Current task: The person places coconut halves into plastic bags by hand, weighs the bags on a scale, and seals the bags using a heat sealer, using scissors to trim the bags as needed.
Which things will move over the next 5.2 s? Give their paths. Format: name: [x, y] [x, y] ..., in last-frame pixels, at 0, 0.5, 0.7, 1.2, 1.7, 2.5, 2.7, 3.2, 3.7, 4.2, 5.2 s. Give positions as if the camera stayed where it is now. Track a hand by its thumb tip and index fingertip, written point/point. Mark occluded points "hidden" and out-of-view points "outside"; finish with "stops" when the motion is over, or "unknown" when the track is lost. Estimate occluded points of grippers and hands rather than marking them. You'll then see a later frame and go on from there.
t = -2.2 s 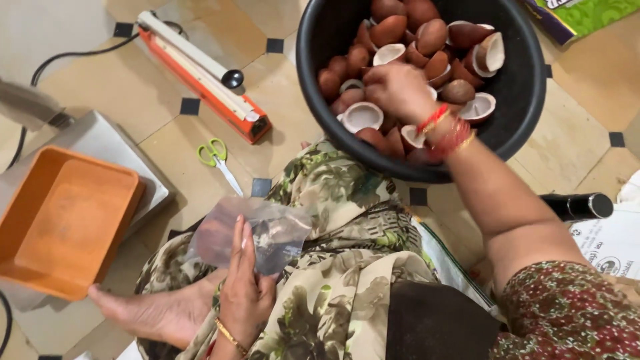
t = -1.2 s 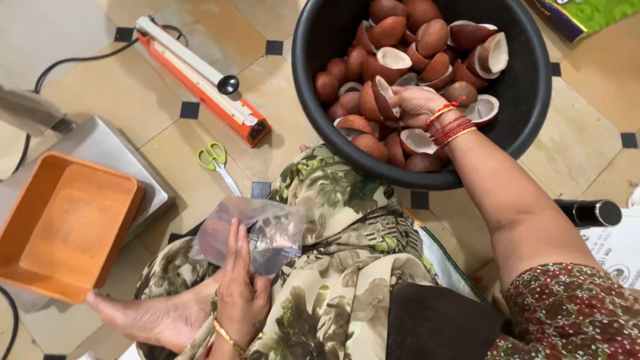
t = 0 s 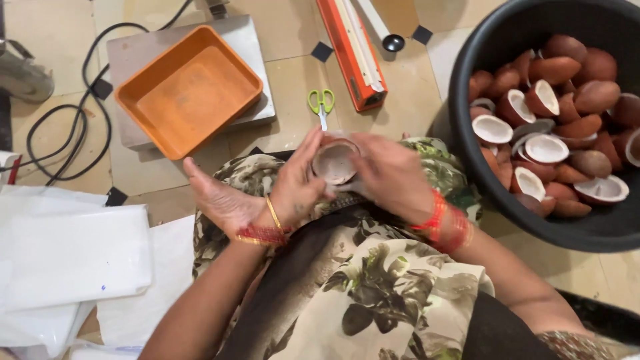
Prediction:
clear plastic bag of coconut halves: [333, 163] [254, 44] [231, 69] [223, 98] stops
black tub of coconut halves: [565, 120] [565, 120] [565, 120] [565, 120] [577, 120] [601, 94] [589, 83] [549, 91] [554, 139] [567, 131] [538, 128]
stack of nested coconut halves: [337, 163] [259, 48] [259, 79] [240, 116] stops
left hand: [314, 182]/[319, 130] [249, 65]/[225, 1] [262, 110]/[252, 60] [285, 181]/[290, 153] [275, 185]/[278, 172] [285, 237]/[289, 212] [269, 270]/[269, 244] [329, 281]/[330, 242] [327, 155]/[331, 151] [326, 173]/[330, 171] [305, 136]/[309, 139]
right hand: [353, 154]/[356, 138] [409, 136]/[404, 124] [400, 145]/[395, 132] [403, 148]/[401, 134] [524, 157]/[529, 160] [576, 95]/[547, 110] [564, 85]/[535, 102] [473, 140]/[475, 124] [468, 210]/[478, 194] [486, 196]/[502, 187] [335, 153]/[330, 143]

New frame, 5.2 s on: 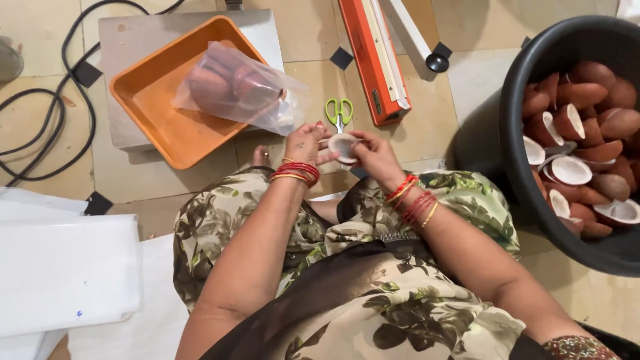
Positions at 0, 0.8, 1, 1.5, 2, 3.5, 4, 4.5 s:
small coconut piece: [343, 148] [264, 111] [264, 111] [264, 111] [338, 113] [358, 138] [362, 121] [251, 110]
left hand: [319, 123]/[322, 127] [381, 158]/[393, 151] [379, 179]/[378, 179] [381, 174]/[383, 169] [368, 165]/[367, 163] [359, 137]/[356, 142] [341, 136]/[334, 138] [368, 157]/[368, 148]
right hand: [353, 147]/[347, 135] [310, 105]/[309, 101] [337, 128]/[332, 122] [303, 127]/[299, 120] [346, 132]/[345, 121] [363, 150]/[358, 140] [361, 132]/[363, 122] [286, 124]/[258, 114]

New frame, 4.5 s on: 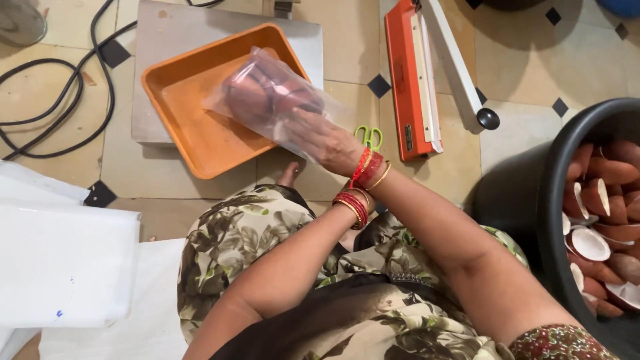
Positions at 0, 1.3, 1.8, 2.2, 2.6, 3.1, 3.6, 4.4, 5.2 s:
clear plastic bag of coconut halves: [273, 100] [273, 100] [273, 100] [273, 100] [273, 100] [273, 100] [273, 100] [287, 71] [401, 144]
green-handled scissors: [368, 143] [368, 143] [368, 143] [368, 143] [368, 143] [368, 143] [363, 151] [350, 194] [368, 186]
small coconut piece: [288, 128] [305, 128] [305, 128] [305, 128] [305, 128] [305, 128] [305, 128] hidden hidden
small coconut piece: hidden [372, 168] [389, 173] [378, 161] [388, 156] [332, 132] [317, 133] hidden hidden
left hand: [376, 186]/[376, 177] [369, 157]/[367, 161] [381, 158]/[385, 166] [375, 154]/[379, 157] [382, 164]/[383, 166] [371, 192]/[368, 192] [372, 215]/[367, 207] [296, 105]/[292, 106] [357, 137]/[364, 135]
right hand: [312, 144]/[288, 130] [380, 172]/[374, 165] [401, 166]/[386, 170] [388, 151]/[380, 152] [394, 149]/[385, 154] [330, 135]/[331, 135] [349, 181]/[357, 146] [359, 176]/[365, 164] [414, 145]/[407, 138]

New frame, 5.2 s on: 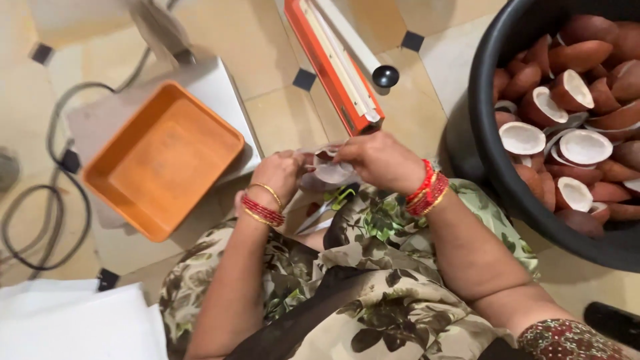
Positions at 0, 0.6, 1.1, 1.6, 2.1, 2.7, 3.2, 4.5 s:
clear plastic bag of coconut halves: [327, 170] [308, 162] [299, 170] [309, 179] [288, 192] [304, 158] [313, 146] [317, 139]
left hand: [304, 167]/[312, 161] [314, 175]/[316, 174] [326, 171]/[320, 171] [327, 168]/[331, 168] [330, 169]/[324, 164] [313, 151]/[306, 150] [302, 127]/[306, 134] [305, 117]/[306, 117]
right hand: [349, 160]/[339, 156] [348, 172]/[336, 158] [324, 155]/[315, 156] [370, 175]/[368, 172] [348, 159]/[342, 158] [371, 145]/[374, 140] [366, 132]/[369, 130] [377, 132]/[376, 132]

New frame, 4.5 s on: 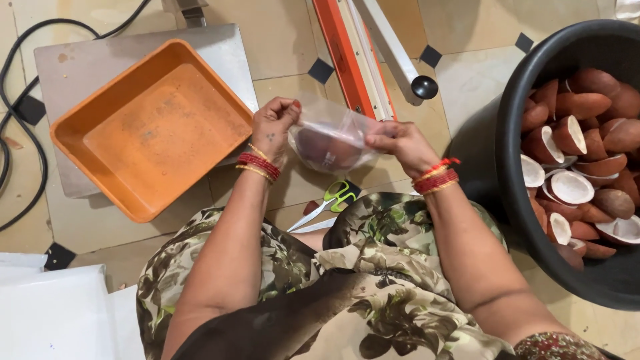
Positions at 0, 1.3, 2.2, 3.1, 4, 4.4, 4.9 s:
clear plastic bag of coconut halves: [330, 140] [346, 109] [325, 111] [328, 106] [332, 101] [330, 106] [319, 105]
green-handled scissors: [326, 204] [326, 204] [326, 204] [326, 204] [326, 204] [326, 204] [335, 224]
orange heat sealer with white lever: [355, 58] [355, 58] [355, 58] [351, 85] [356, 85] [360, 98] [360, 98]
left hand: [300, 107]/[301, 107] [334, 113]/[316, 113] [321, 122]/[309, 105] [322, 118]/[306, 99] [320, 98]/[315, 94] [328, 110]/[315, 97] [301, 120]/[300, 101]
right hand: [372, 139]/[370, 138] [388, 90]/[377, 93] [365, 108]/[353, 106] [386, 113]/[395, 104] [396, 103]/[399, 103] [370, 153]/[365, 145] [310, 228]/[303, 223]

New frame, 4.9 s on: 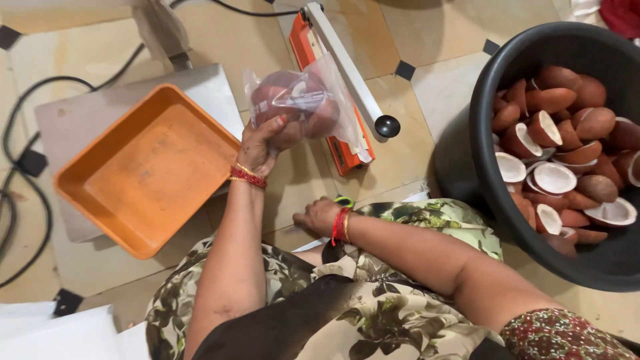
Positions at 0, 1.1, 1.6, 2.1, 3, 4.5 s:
clear plastic bag of coconut halves: [297, 105] [242, 109] [283, 123] [321, 146] [315, 179] [314, 172]
green-handled scissors: [330, 220] [371, 168] [515, 211] [502, 192] [435, 136] [343, 138]
left hand: [280, 120]/[280, 104] [199, 158]/[198, 110] [265, 163]/[255, 119] [313, 188]/[292, 134] [322, 213]/[325, 183] [358, 230]/[350, 204]
right hand: [307, 226]/[300, 222] [344, 194]/[332, 179] [451, 186]/[422, 199] [403, 177]/[384, 189] [393, 123]/[384, 149] [327, 139]/[333, 145]

